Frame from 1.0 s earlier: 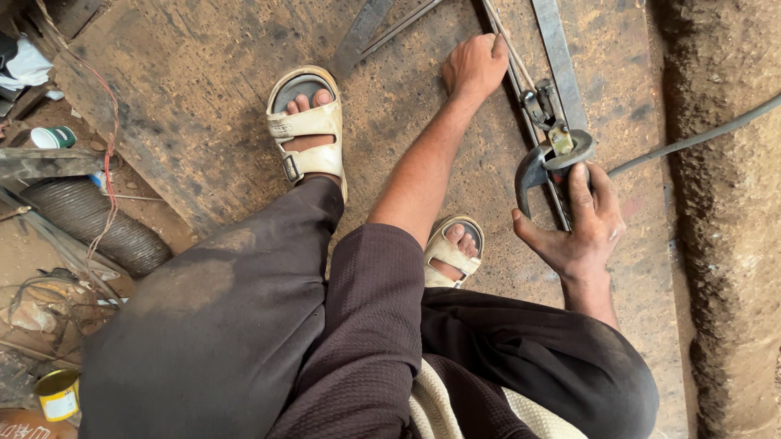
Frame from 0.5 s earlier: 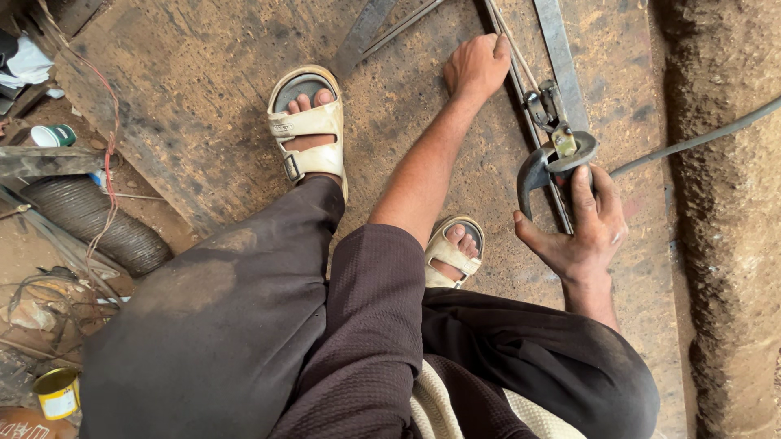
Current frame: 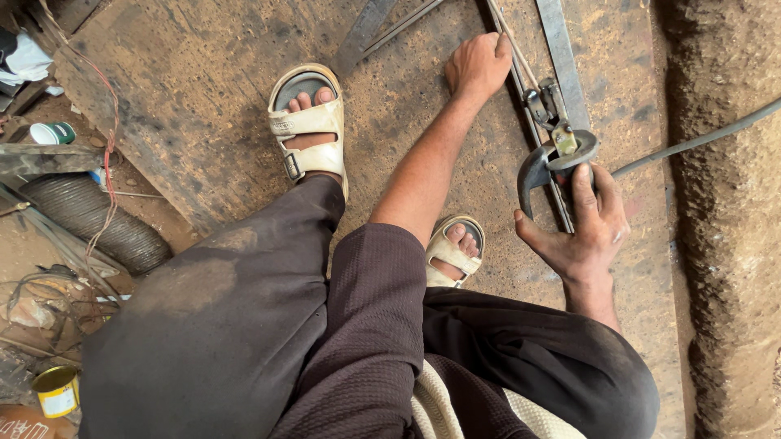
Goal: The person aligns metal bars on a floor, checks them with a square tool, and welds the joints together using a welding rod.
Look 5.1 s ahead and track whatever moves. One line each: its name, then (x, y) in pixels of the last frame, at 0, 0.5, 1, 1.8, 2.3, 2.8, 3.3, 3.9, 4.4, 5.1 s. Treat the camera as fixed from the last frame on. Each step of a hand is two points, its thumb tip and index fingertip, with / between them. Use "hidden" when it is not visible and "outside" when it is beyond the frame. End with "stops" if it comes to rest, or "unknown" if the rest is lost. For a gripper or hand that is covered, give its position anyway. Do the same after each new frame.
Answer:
welding electrode holder: (569, 150) (569, 152) (571, 151) (567, 150) (566, 149) (571, 148) (568, 147) (566, 146) (602, 152) (703, 200)
long dark metal bar: (537, 133) (538, 134) (538, 134) (535, 133) (534, 133) (537, 132) (536, 131) (535, 133) (528, 131) (541, 156)
right hand: (528, 212)/(583, 162) (528, 213)/(582, 164) (527, 212)/(584, 166) (519, 211)/(579, 161) (521, 211)/(580, 161) (526, 210)/(584, 161) (527, 208)/(582, 157) (521, 208)/(578, 158) (545, 200)/(623, 166) unknown

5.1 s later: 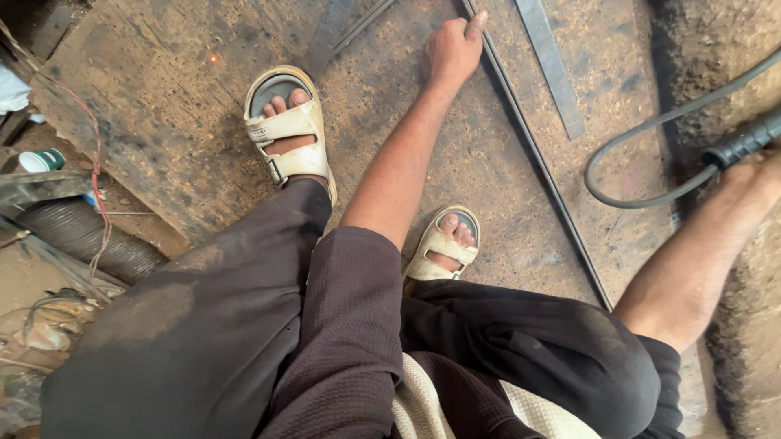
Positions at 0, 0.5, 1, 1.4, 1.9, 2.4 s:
welding electrode holder: (692, 160) (757, 180) (757, 180) (757, 180) hidden hidden
long dark metal bar: (527, 134) (544, 163) (541, 178) (548, 180) (530, 129) (547, 197)
short dark metal bar: (372, 15) (372, 15) (372, 15) (372, 15) (386, 68) (392, 57)
left hand: (483, 15)/(467, 42) (480, 7)/(464, 39) (483, 17)/(460, 32) (493, 25)/(465, 51) (420, 51)/(390, 52) (315, 131)/(306, 115)

